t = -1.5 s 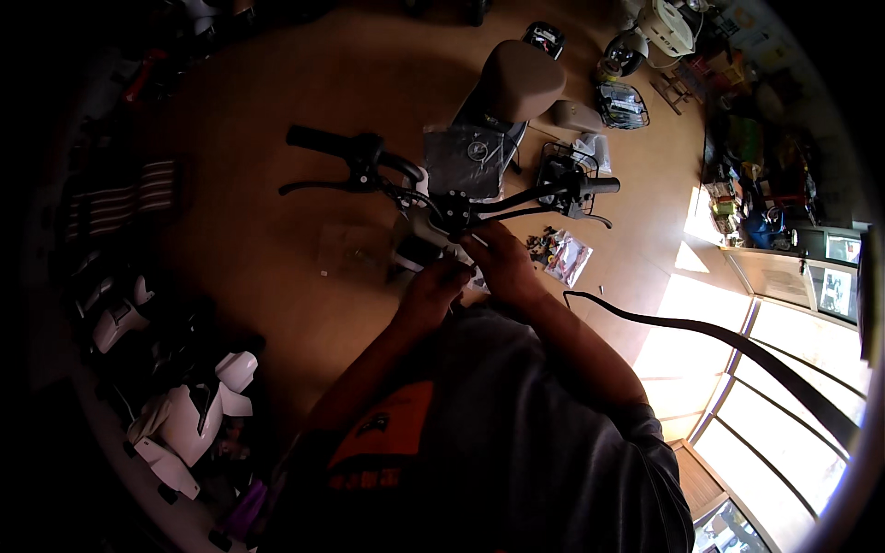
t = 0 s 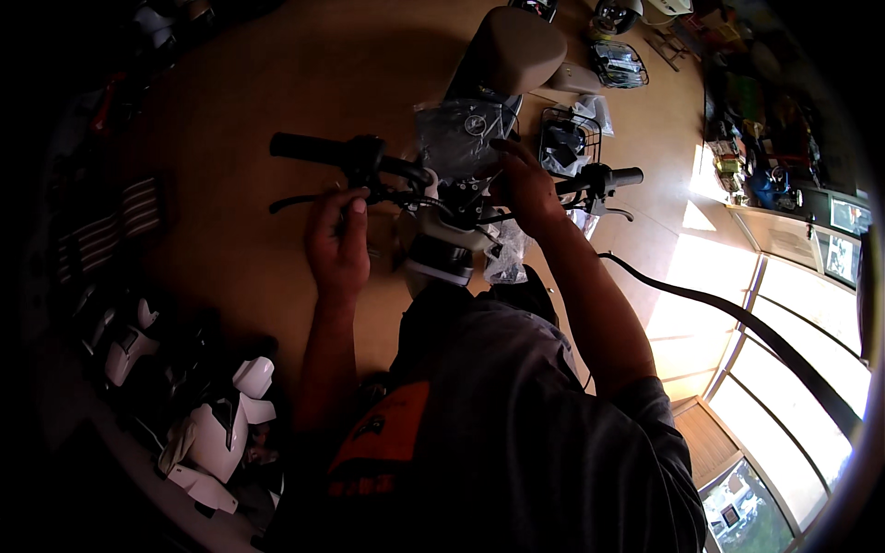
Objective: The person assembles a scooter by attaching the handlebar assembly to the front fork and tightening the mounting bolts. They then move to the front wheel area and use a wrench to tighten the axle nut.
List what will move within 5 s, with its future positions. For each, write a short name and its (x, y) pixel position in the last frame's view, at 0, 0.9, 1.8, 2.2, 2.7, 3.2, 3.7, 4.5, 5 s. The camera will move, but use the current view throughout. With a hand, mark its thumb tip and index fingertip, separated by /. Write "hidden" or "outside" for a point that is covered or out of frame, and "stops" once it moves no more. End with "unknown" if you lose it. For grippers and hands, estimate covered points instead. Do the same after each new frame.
metal hex key: hidden (479, 170) (502, 167) (499, 167) (497, 166) (502, 173) (504, 184) (525, 169) (512, 173)
left hand: (359, 203)/(364, 194) (362, 245)/(368, 241) (441, 249)/(441, 242) (485, 201)/(483, 187) (497, 206)/(493, 206) (492, 207)/(490, 202) (488, 204)/(484, 204) (458, 245)/(452, 237) (448, 263)/(445, 261)
right hand: (502, 156)/(491, 151) (484, 182)/(477, 166) (484, 163)/(484, 165) (484, 187)/(487, 180) (502, 193)/(509, 185) (493, 208)/(508, 187) (507, 203)/(508, 180) (513, 190)/(512, 184) (504, 197)/(504, 192)

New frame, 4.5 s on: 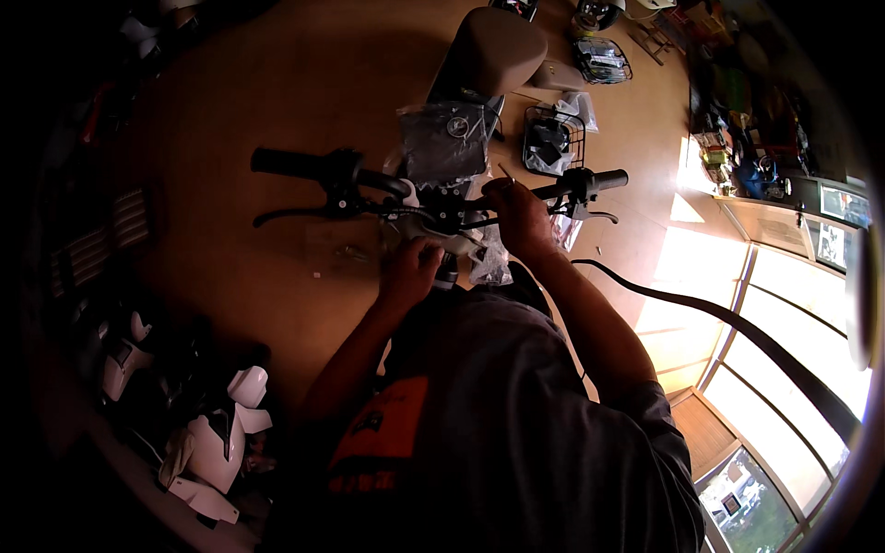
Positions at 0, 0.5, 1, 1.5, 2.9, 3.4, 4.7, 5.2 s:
metal hex key: (505, 173) (491, 177) (504, 198) (510, 153) (481, 149) (472, 159) (477, 139) (469, 145)
left hand: (441, 251)/(435, 243) (431, 269)/(429, 267) (445, 253)/(444, 248) (410, 258)/(412, 255) (386, 264)/(387, 263) (334, 242)/(339, 253) (285, 125)/(273, 131) (285, 121)/(275, 126)
right hand: (493, 195)/(492, 188) (484, 201)/(484, 197) (476, 205)/(471, 199) (482, 169)/(481, 166) (461, 168)/(468, 162) (453, 169)/(455, 162) (463, 186)/(456, 182) (457, 172)/(463, 167)

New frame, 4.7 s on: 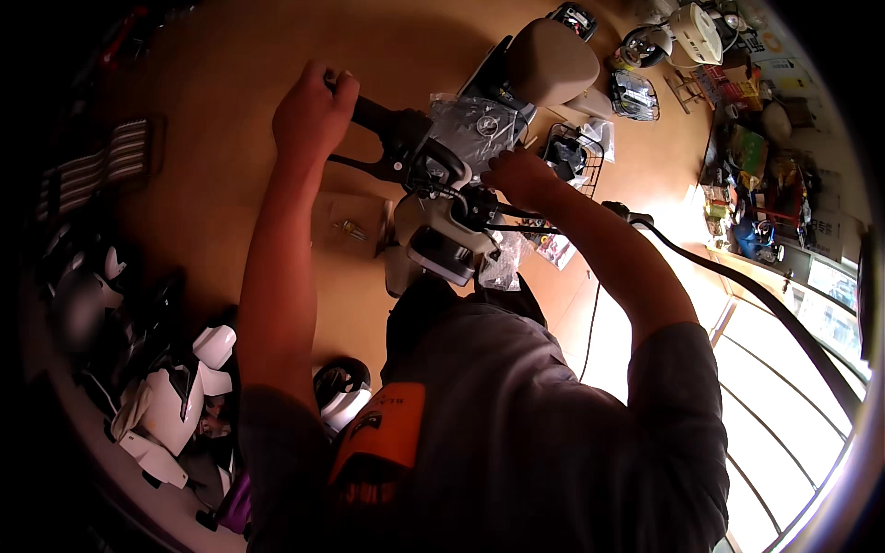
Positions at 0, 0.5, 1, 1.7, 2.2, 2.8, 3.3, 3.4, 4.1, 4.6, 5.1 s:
metal hex key: (523, 147) (513, 151) (481, 177) (479, 186) (483, 187) (472, 180) (481, 178) (482, 178) (479, 186) (486, 190) (478, 179)
left hand: (350, 76)/(330, 79) (349, 72)/(333, 74) (354, 66)/(338, 69) (345, 68)/(333, 68) (349, 67)/(338, 68) (352, 66)/(340, 67) (353, 66)/(340, 67) (353, 65)/(341, 66) stops

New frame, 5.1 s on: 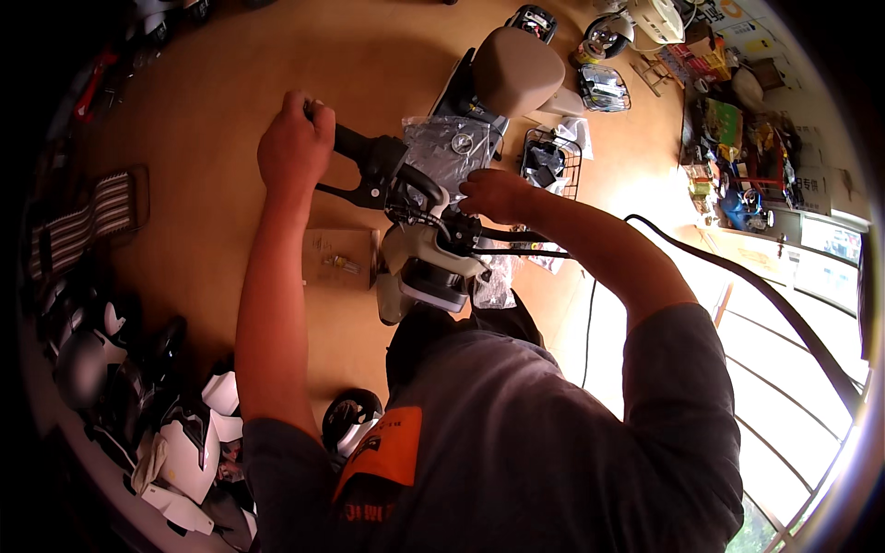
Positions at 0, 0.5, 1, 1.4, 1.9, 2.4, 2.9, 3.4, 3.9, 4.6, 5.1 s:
metal hex key: (459, 200) (455, 199) (493, 195) (522, 192) (472, 201) stops
right hand: (475, 211)/(473, 208) (467, 220)/(465, 209) (462, 206)/(468, 206) (466, 203)/(472, 208) (477, 210)/(486, 201) (496, 223)/(489, 216) (494, 219)/(488, 215) stops

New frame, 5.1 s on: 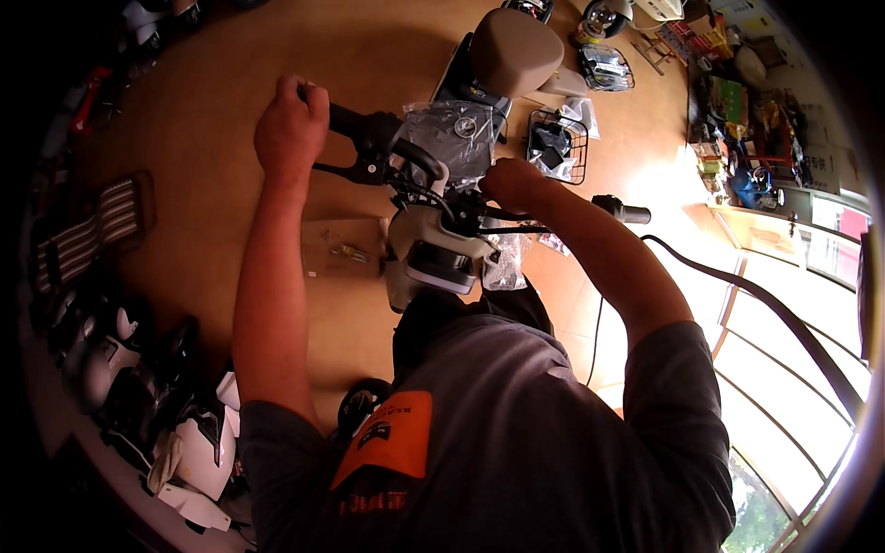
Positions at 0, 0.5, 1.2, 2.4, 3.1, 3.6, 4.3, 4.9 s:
metal hex key: (476, 181) hidden hidden hidden (461, 209) (467, 213) (452, 215) (488, 218)
right hand: (496, 195)/(492, 194) (484, 193)/(491, 193) (492, 199)/(500, 199) (463, 230)/(471, 221) (410, 252)/(412, 245) (432, 228)/(432, 239) (448, 215)/(429, 223) (490, 247)/(488, 239)

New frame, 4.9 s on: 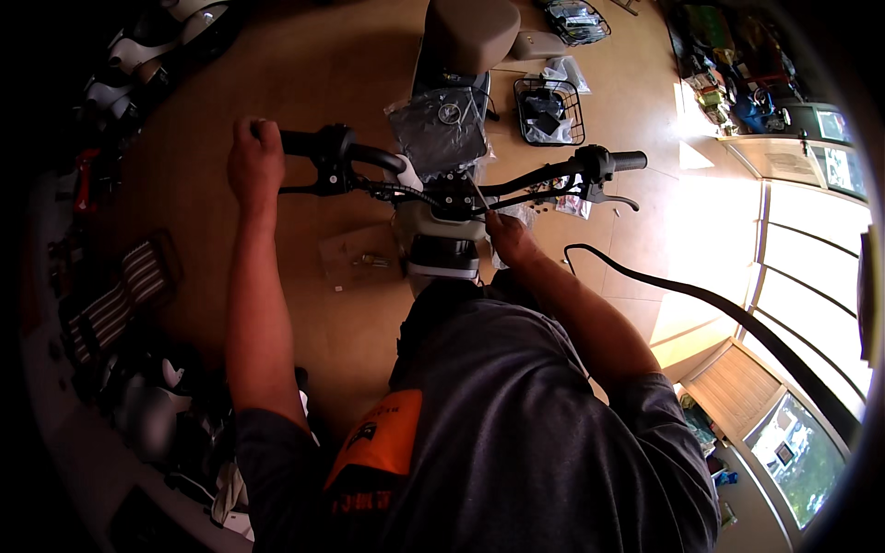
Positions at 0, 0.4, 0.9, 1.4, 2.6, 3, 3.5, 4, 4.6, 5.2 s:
metal hex key: (481, 199) (481, 201) (464, 203) (443, 209) (482, 197) (479, 197) (453, 195) (443, 207) (474, 193) (479, 195)
right hand: (489, 227)/(487, 220) (486, 219)/(485, 233) (447, 217)/(433, 231) (434, 207)/(419, 216) (490, 212)/(490, 234) (487, 213)/(481, 235) (438, 203)/(419, 213) (439, 206)/(424, 218) (479, 210)/(488, 234) (486, 209)/(498, 230)

